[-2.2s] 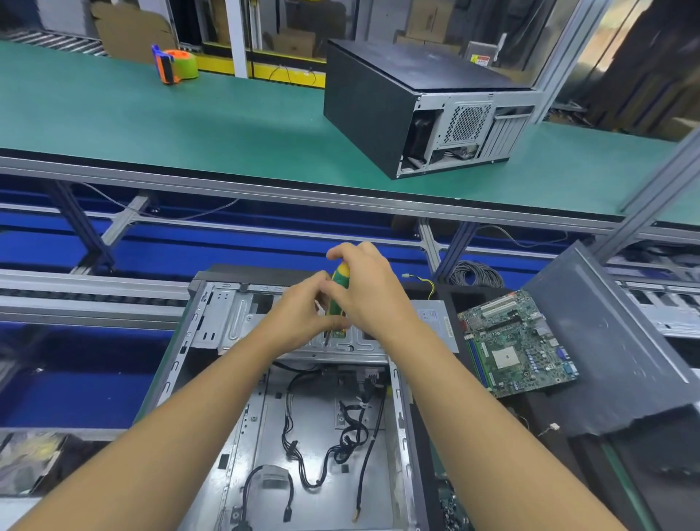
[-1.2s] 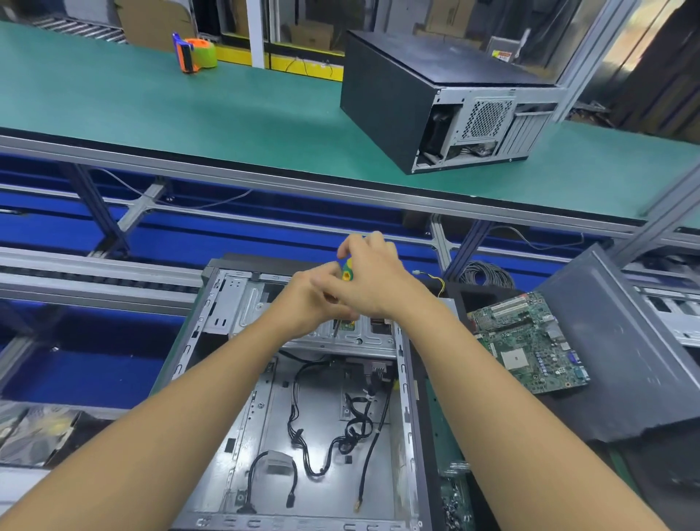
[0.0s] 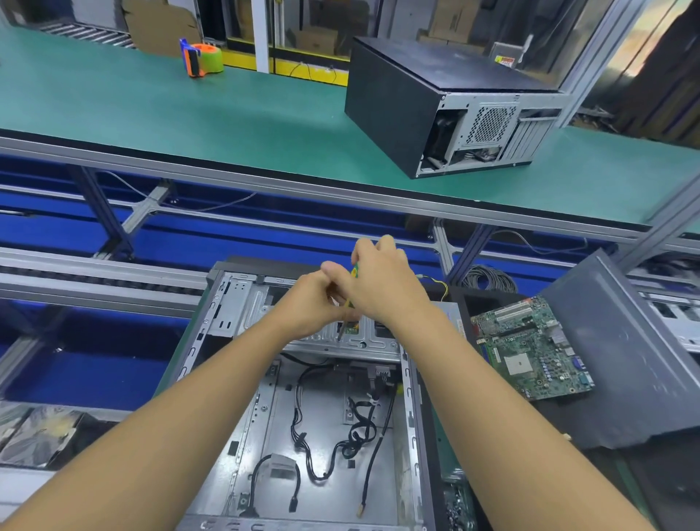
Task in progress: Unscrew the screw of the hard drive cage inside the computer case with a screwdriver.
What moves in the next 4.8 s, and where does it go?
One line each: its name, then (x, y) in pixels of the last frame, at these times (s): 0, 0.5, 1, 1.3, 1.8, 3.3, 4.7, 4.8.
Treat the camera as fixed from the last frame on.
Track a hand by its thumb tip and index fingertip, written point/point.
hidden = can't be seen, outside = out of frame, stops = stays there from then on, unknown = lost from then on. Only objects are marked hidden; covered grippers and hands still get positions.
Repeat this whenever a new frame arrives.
right hand: (328, 264)/(356, 267) (326, 271)/(344, 265) (342, 278)/(333, 264) (333, 267)/(351, 262) (331, 269)/(350, 265) (345, 267)/(360, 253) (348, 266)/(349, 236) (355, 271)/(349, 248)

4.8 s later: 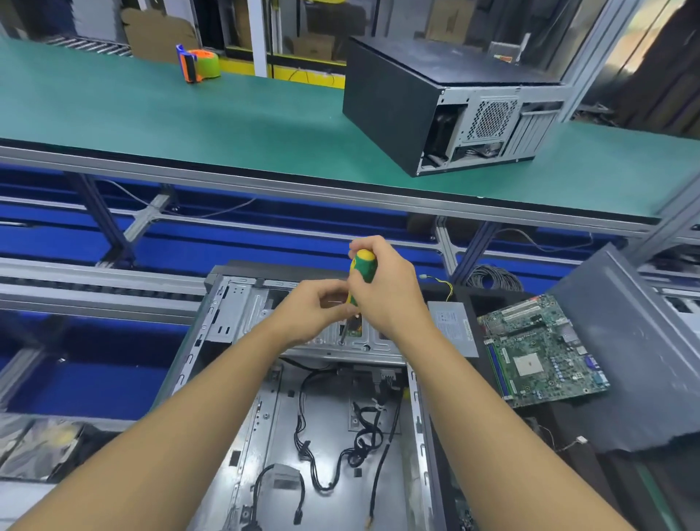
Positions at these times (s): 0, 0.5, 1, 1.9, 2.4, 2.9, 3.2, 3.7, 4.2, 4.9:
green and yellow screwdriver: (360, 279) (353, 280) (350, 282) (353, 287) (353, 290) (374, 265) hidden hidden hidden hidden
left hand: (356, 309)/(362, 295) (356, 315)/(364, 307) (350, 314)/(354, 308) (348, 310)/(325, 321) (345, 353)/(342, 360) (345, 353)/(339, 358) (345, 352)/(336, 360) (345, 351)/(338, 357) (344, 353)/(342, 360) (388, 439)/(386, 428)
right hand: (356, 270)/(350, 246) (347, 276)/(336, 257) (341, 279)/(332, 260) (350, 279)/(341, 263) (343, 275)/(339, 267) (367, 259)/(363, 240) (339, 312)/(328, 311) (342, 341)/(341, 337) (360, 323)/(354, 326) (501, 491)/(493, 501)

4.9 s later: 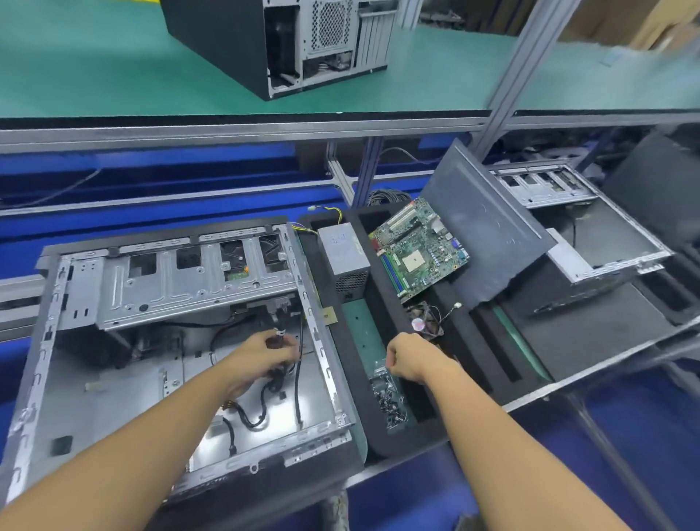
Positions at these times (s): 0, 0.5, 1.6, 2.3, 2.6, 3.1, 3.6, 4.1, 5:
left hand: (298, 358)/(296, 350) (302, 358)/(299, 351) (263, 254)/(266, 239) (277, 243)/(286, 240) (280, 242)/(287, 239) (275, 237)/(282, 219) (285, 223)/(284, 212) (286, 217)/(276, 206) (240, 286)/(241, 299)
right hand: (399, 362)/(395, 372) (402, 380)/(391, 388) (268, 190)/(265, 171) (267, 187)/(266, 170) (266, 187)/(265, 170) (254, 194)/(268, 179) (258, 176)/(276, 167) (241, 180)/(247, 180) (250, 172)/(256, 164)

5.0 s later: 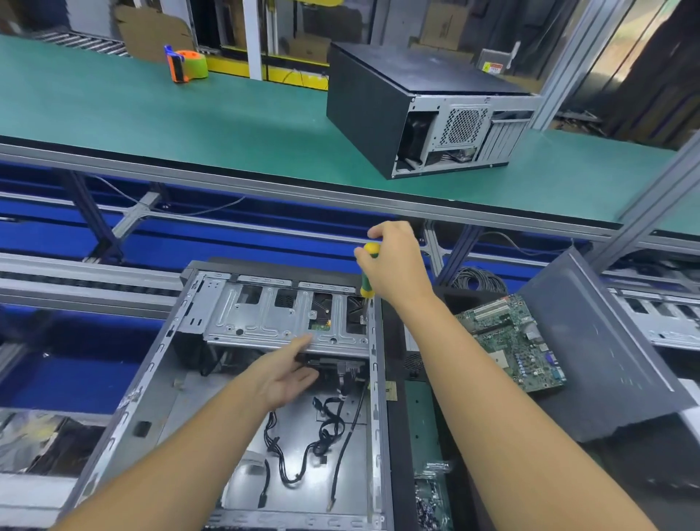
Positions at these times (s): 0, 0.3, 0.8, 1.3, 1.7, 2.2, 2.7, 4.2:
green and yellow screwdriver: (369, 274) (371, 272) (375, 273) (376, 276) (371, 278) (373, 281) (374, 287) (380, 290)
left hand: (320, 338)/(315, 348) (321, 340)/(312, 349) (328, 344)/(325, 346) (330, 341)/(333, 342) stops
right hand: (360, 245)/(367, 239) (369, 259)/(367, 255) (371, 256)/(374, 242) (363, 251)/(370, 250) (356, 248)/(365, 258) (366, 243)/(372, 257) (376, 242)/(386, 242) (388, 255)/(392, 239)

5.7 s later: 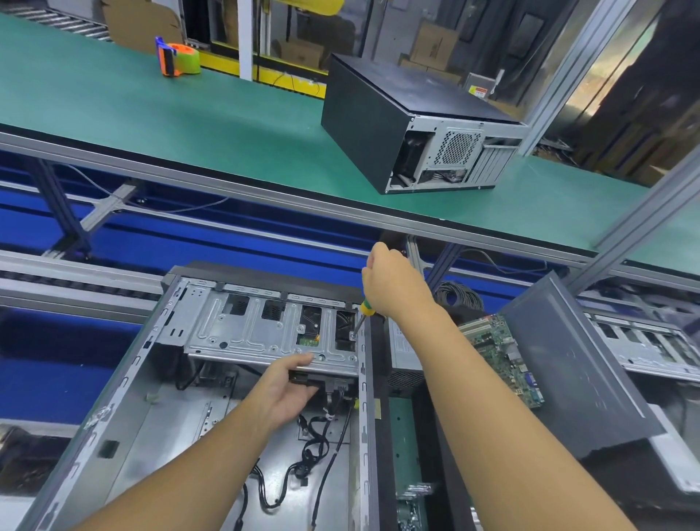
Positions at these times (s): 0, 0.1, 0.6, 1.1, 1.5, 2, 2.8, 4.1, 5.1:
green and yellow screwdriver: (369, 302) (366, 295) (365, 297) (366, 293) (368, 293) (381, 274) hidden (386, 272) (383, 282)
right hand: (369, 266)/(374, 266) (364, 280)/(363, 270) (365, 282)/(357, 272) (356, 279)/(363, 275) (370, 279)/(366, 267) (376, 263)/(368, 257) (366, 330)/(361, 324) (388, 244)/(381, 235) (386, 257)/(378, 251)

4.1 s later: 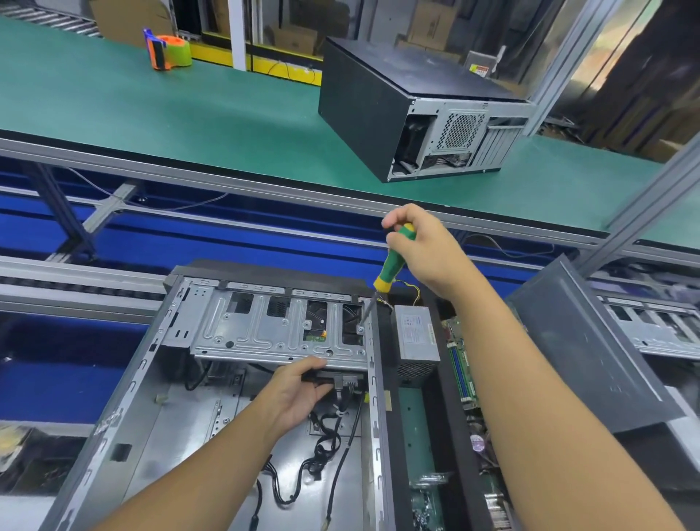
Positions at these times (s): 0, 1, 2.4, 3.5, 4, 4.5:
green and yellow screwdriver: (392, 264) (389, 274) (374, 283) (370, 282) stops
right hand: (392, 235)/(385, 226) (390, 248)/(383, 242) (371, 250)/(380, 250) (372, 252)/(362, 257) (371, 258)/(363, 261) (360, 255)/(358, 255)

